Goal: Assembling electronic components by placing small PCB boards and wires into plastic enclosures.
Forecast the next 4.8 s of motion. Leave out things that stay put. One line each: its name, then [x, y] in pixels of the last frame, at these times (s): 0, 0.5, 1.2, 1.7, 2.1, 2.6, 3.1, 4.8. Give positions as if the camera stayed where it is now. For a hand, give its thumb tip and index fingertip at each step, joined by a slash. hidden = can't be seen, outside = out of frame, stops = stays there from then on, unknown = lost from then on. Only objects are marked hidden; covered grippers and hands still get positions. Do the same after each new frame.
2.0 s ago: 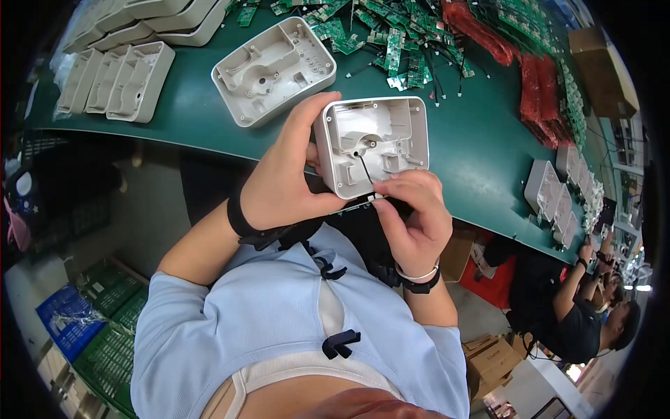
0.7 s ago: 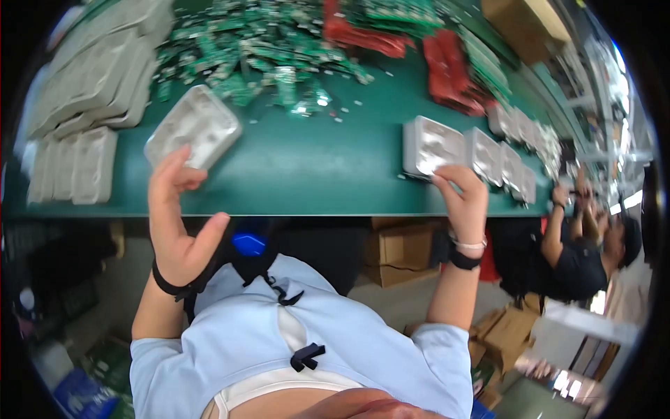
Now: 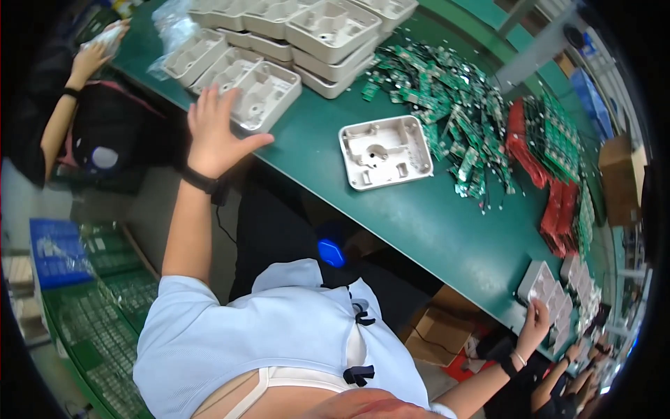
white plastic enclosure: [385, 152] [385, 152] [418, 221] [421, 223] [425, 222] [445, 232] [458, 247] [458, 248]
white plastic enclosure: [266, 96] [283, 129] [364, 178] [383, 184] stops
white plastic enclosure: [227, 73] [244, 97] [328, 127] [339, 133] stops
green circuit board with black wire: hidden hidden hidden [507, 174] [519, 231] [513, 267] [502, 265] [491, 268]
left hand: [262, 132]/[234, 88] [280, 167]/[254, 127] [354, 226]/[327, 173] [385, 266]/[387, 212] [393, 266]/[411, 250] [402, 250]/[443, 204] [415, 264]/[457, 208] [413, 270]/[446, 201]
right hand: [530, 307]/[533, 303] [369, 219]/[379, 185] [417, 274]/[428, 256] [499, 188]/[500, 186] [514, 251]/[512, 245] [471, 261]/[477, 254] [443, 258]/[448, 252] [474, 261]/[486, 256]

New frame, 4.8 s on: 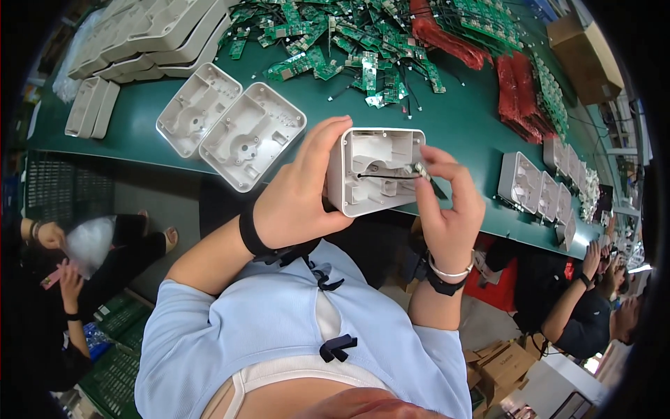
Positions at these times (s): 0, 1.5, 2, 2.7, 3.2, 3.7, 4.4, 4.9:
white plastic enclosure: [379, 170] [370, 165] [390, 176] [541, 193] stops
white plastic enclosure: [252, 136] [252, 136] [252, 136] [261, 136] [353, 159] [350, 156] [347, 161] [330, 158]
green circuit board with black wire: [430, 180] [362, 215] [392, 229] [500, 221] [537, 217] stops
green circuit board with black wire: hidden hidden hidden hidden hidden [450, 97] [435, 109] [472, 112]
left hand: [348, 213]/[349, 122] [350, 210]/[334, 120] [346, 231]/[338, 140] [264, 189]/[254, 182] [329, 210]/[330, 203] [321, 206]/[325, 140] [318, 207]/[306, 120] [313, 212]/[291, 122]
right hand: [421, 178]/[432, 167] [367, 222]/[374, 209] [395, 222]/[395, 213] [540, 212]/[542, 205] [408, 82]/[415, 82] [451, 128]/[450, 133] [458, 136]/[456, 131] [460, 143]/[462, 139]

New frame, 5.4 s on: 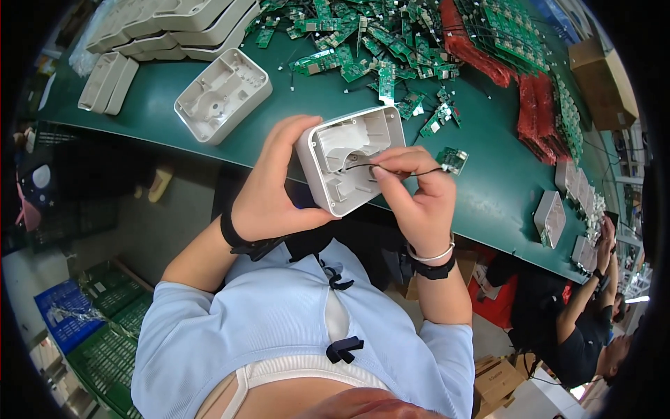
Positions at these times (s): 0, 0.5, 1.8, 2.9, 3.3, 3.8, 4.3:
green circuit board with black wire: [452, 160] [432, 166] [413, 156] [407, 155] [403, 154] [398, 164] [393, 141]
left hand: [331, 212]/[318, 120] [335, 217]/[318, 123] [334, 217]/[317, 124] [330, 219]/[320, 130] [331, 221]/[321, 131] [331, 226]/[319, 135] [329, 221]/[318, 134]
right hand: [381, 175]/[384, 168] [366, 188]/[364, 186] [351, 181]/[359, 179] [354, 188]/[357, 185] [355, 189]/[357, 187] [353, 191]/[353, 186] [360, 191]/[362, 180]

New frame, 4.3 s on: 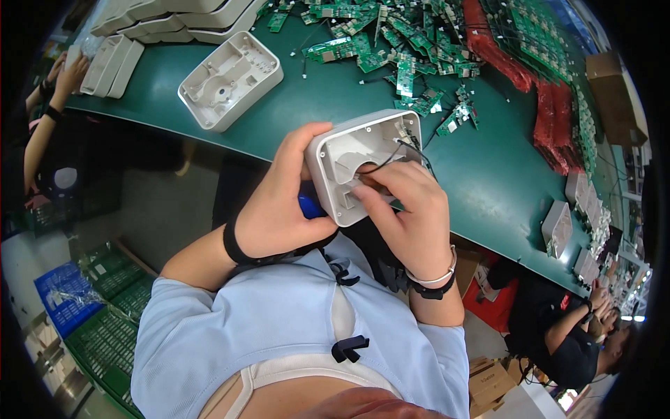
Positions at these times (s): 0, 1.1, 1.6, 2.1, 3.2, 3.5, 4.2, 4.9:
white plastic enclosure: [364, 166] [360, 153] [364, 163] [367, 165] [499, 204] [537, 206] [548, 219] [548, 219]
white plastic enclosure: [230, 81] [230, 81] [230, 81] [230, 81] [230, 81] [230, 81] [229, 86] [356, 143]
green circuit board with black wire: [409, 138] [412, 144] [365, 219] [373, 224] [487, 246] [524, 233] [538, 243] [538, 243]
left hand: [337, 217]/[330, 126] [332, 211]/[320, 115] [335, 215]/[325, 117] [334, 216]/[329, 112] [227, 139]/[171, 79] [202, 132]/[164, 82] [230, 133]/[175, 80] [326, 189]/[316, 100]
right hand: [371, 188]/[374, 177] [420, 161]/[433, 135] [379, 220]/[368, 204] [376, 233]/[371, 220] [490, 246]/[488, 238] [529, 237]/[529, 230] [481, 136]/[487, 122] [484, 163]/[478, 145]

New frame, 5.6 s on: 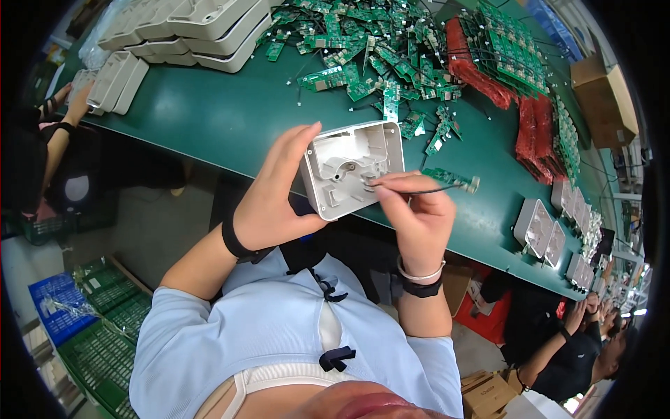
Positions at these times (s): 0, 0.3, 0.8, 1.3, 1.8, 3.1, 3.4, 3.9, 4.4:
white plastic enclosure: [354, 169] [356, 170] [348, 167] [349, 172] [352, 172] [337, 165] [344, 166] [350, 170] [350, 168]
green circuit board with black wire: [450, 179] [426, 184] [406, 205] [411, 200] [414, 194] [387, 171] [373, 190] [363, 213] [367, 211]
left hand: [322, 213]/[321, 126] [326, 216]/[317, 126] [323, 215]/[313, 133] [326, 221]/[314, 134] [333, 221]/[320, 136] [311, 215]/[296, 129] [315, 213]/[301, 132] [323, 216]/[309, 132] [325, 214]/[313, 123]
right hand: [384, 193]/[388, 182] [351, 192]/[354, 183] [344, 193]/[339, 183] [340, 192]/[340, 180] [345, 190]/[345, 180] [370, 197]/[364, 176] [354, 210]/[359, 190] [353, 222]/[360, 209] [359, 226]/[365, 213]

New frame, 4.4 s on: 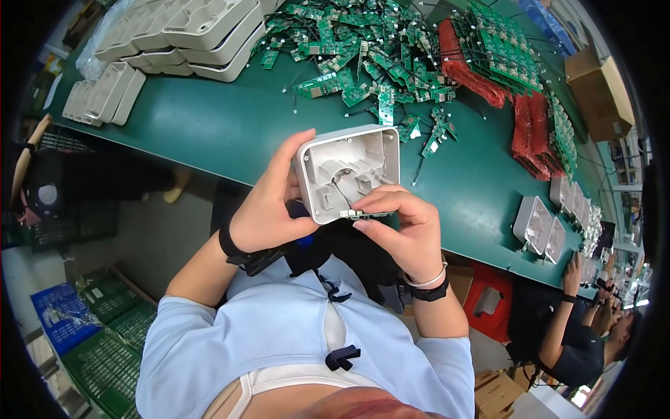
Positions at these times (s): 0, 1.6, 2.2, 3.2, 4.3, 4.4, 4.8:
white plastic enclosure: [348, 173] [351, 171] [470, 216] [507, 213] stops
white plastic enclosure: [111, 90] [111, 90] [111, 90] [111, 90] [172, 138] [197, 143] [230, 147]
green circuit board with black wire: [365, 215] [335, 229] [443, 254] hidden hidden hidden hidden
green circuit board with black wire: hidden hidden hidden hidden [431, 133] [443, 126] [399, 118]
left hand: [324, 219]/[310, 130] [322, 219]/[302, 131] [430, 247]/[443, 160] [124, 118]/[87, 114] [171, 182]/[137, 122] [194, 191]/[166, 121] [226, 191]/[200, 122]
right hand: [358, 230]/[363, 217] [337, 221]/[335, 200] [451, 250]/[451, 242] [508, 246]/[508, 230] [450, 149]/[439, 142] [464, 138]/[456, 127] [469, 98]/[457, 88]

